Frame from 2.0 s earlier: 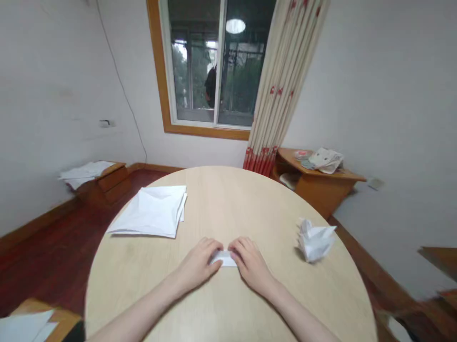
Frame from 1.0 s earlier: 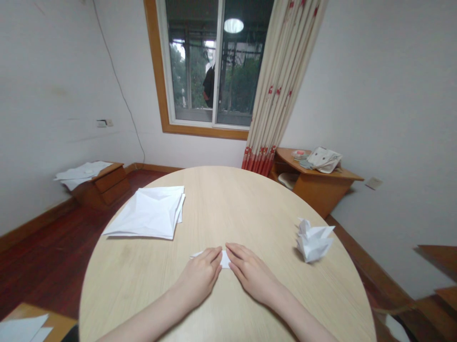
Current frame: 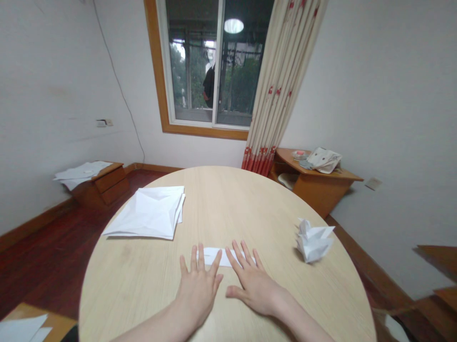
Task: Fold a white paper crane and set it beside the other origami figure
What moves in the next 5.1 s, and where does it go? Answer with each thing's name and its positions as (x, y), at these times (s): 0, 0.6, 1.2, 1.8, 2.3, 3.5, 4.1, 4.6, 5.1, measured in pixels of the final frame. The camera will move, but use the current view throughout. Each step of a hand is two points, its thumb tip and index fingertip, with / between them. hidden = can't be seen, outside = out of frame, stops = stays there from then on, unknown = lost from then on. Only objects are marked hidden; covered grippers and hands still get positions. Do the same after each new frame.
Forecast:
white paper crane: (224, 257) (223, 254) (226, 261) (225, 264) (225, 265) stops
left hand: (216, 274)/(220, 251) (219, 268)/(221, 247) (216, 256)/(221, 248) (214, 265)/(223, 257) (218, 267)/(225, 260) (218, 258)/(219, 238) (220, 259)/(225, 250) (221, 261)/(224, 254) (224, 256)/(222, 252)
right hand: (221, 290)/(225, 249) (228, 269)/(222, 247) (233, 266)/(223, 264) (235, 269)/(221, 258) (232, 266)/(223, 263) (232, 257)/(226, 237) (229, 257)/(223, 243) (229, 255)/(224, 240) (233, 253)/(234, 252)

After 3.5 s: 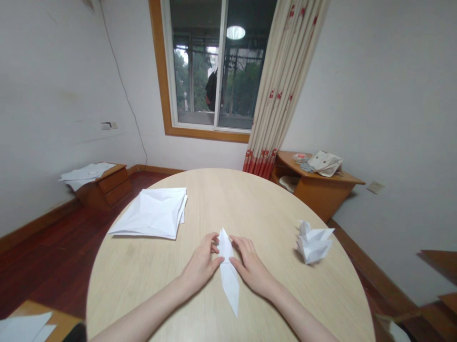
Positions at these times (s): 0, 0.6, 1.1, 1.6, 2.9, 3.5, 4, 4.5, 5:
white paper crane: (228, 266) (228, 269) (229, 268) (230, 266) (231, 236) (225, 247) (225, 254) (228, 267) (228, 267)
left hand: (219, 258)/(220, 238) (221, 259)/(227, 251) (222, 261)/(225, 254) (226, 257)/(224, 252) (217, 256)/(226, 244) (210, 258)/(223, 249) (216, 254)/(224, 255) (216, 264)/(228, 261) (219, 269)/(227, 262)
right hand: (233, 257)/(228, 238) (230, 257)/(224, 244) (230, 256)/(225, 241) (234, 253)/(235, 252) (243, 248)/(238, 249) (233, 261)/(227, 262) (237, 261)/(225, 260) (239, 261)/(229, 263) (239, 265)/(234, 270)

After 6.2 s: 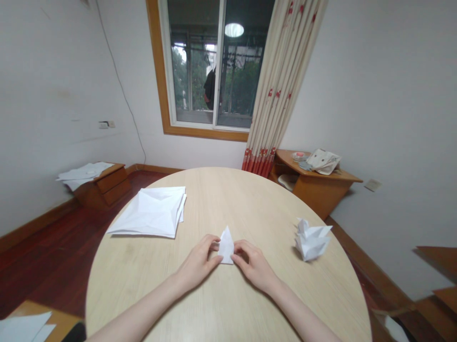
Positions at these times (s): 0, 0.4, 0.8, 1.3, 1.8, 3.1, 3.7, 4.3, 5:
left hand: (220, 257)/(222, 244) (220, 257)/(220, 243) (219, 256)/(224, 249) (220, 256)/(226, 245) (223, 258)/(225, 246) (220, 252)/(224, 242) (223, 247)/(219, 253) (226, 253)/(222, 260) (225, 250)/(223, 253)
right hand: (234, 254)/(233, 256) (233, 254)/(231, 255) (234, 254)/(229, 246) (231, 256)/(224, 247) (231, 258)/(224, 248) (232, 247)/(234, 258) (234, 247)/(233, 255) (236, 249)/(229, 247) (228, 258)/(225, 251)

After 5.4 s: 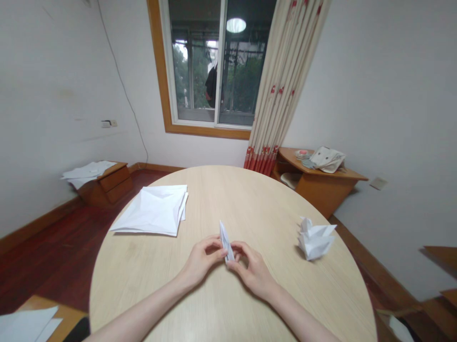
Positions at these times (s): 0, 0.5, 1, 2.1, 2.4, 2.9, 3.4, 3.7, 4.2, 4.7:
white paper crane: (226, 245) (227, 242) (229, 248) (229, 257) (229, 258) (229, 261) (229, 259) (230, 258) (227, 256) (227, 241)
left hand: (227, 250)/(227, 253) (225, 246)/(226, 245) (226, 250)/(223, 236) (224, 252)/(229, 256) (229, 254)/(231, 256) (229, 251)/(233, 256) (228, 251)/(224, 258) (224, 250)/(219, 256) (220, 251)/(214, 253) (214, 233)/(215, 242)
right hand: (228, 261)/(227, 249) (232, 256)/(229, 244) (231, 257)/(232, 245) (232, 253)/(229, 247) (229, 259)/(229, 247) (232, 254)/(232, 256) (234, 251)/(234, 256) (234, 256)/(237, 255) (237, 256)/(245, 263) (240, 241)/(238, 247)

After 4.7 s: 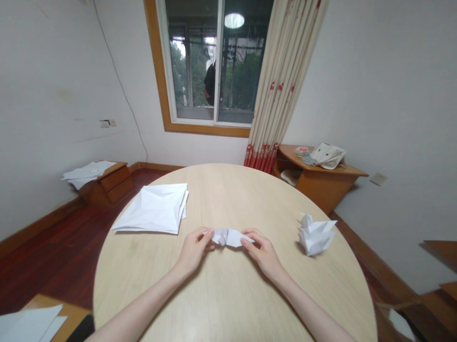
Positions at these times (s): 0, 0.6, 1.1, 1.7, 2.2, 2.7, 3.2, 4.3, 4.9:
white paper crane: (228, 238) (226, 234) (228, 236) (230, 241) (231, 240) (230, 242) (231, 248) stops
left hand: (215, 230)/(216, 240) (207, 225)/(208, 231) (204, 228)/(203, 238) (207, 233)/(207, 243) (210, 232)/(210, 227) (226, 248)/(221, 244) (219, 242)/(222, 242) (221, 244)/(222, 233) (220, 244)/(225, 235)
right hand: (241, 238)/(240, 244) (245, 234)/(246, 241) (250, 232)/(251, 239) (251, 236)/(252, 243) (251, 232)/(250, 234) (249, 234)/(249, 241) (247, 237)/(244, 235) (240, 244)/(242, 250) (239, 244)/(240, 251)

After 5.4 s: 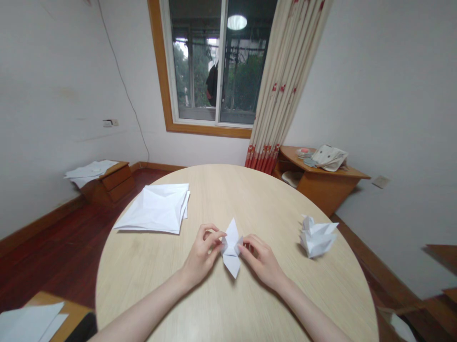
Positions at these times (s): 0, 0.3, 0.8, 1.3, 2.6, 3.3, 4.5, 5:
white paper crane: (231, 249) (231, 248) (231, 247) (231, 249) (234, 257) (268, 222) (287, 222) (288, 222)
left hand: (220, 243)/(226, 237) (219, 242)/(225, 234) (219, 242)/(224, 240) (222, 244)/(222, 244) (228, 248)/(231, 244) (253, 240)/(252, 221) unknown
right hand: (239, 245)/(240, 251) (240, 245)/(240, 251) (240, 245)/(241, 251) (240, 246)/(241, 253) (245, 247)/(244, 255) (281, 223)/(279, 224) (293, 213)/(297, 212) (291, 213)/(295, 213)

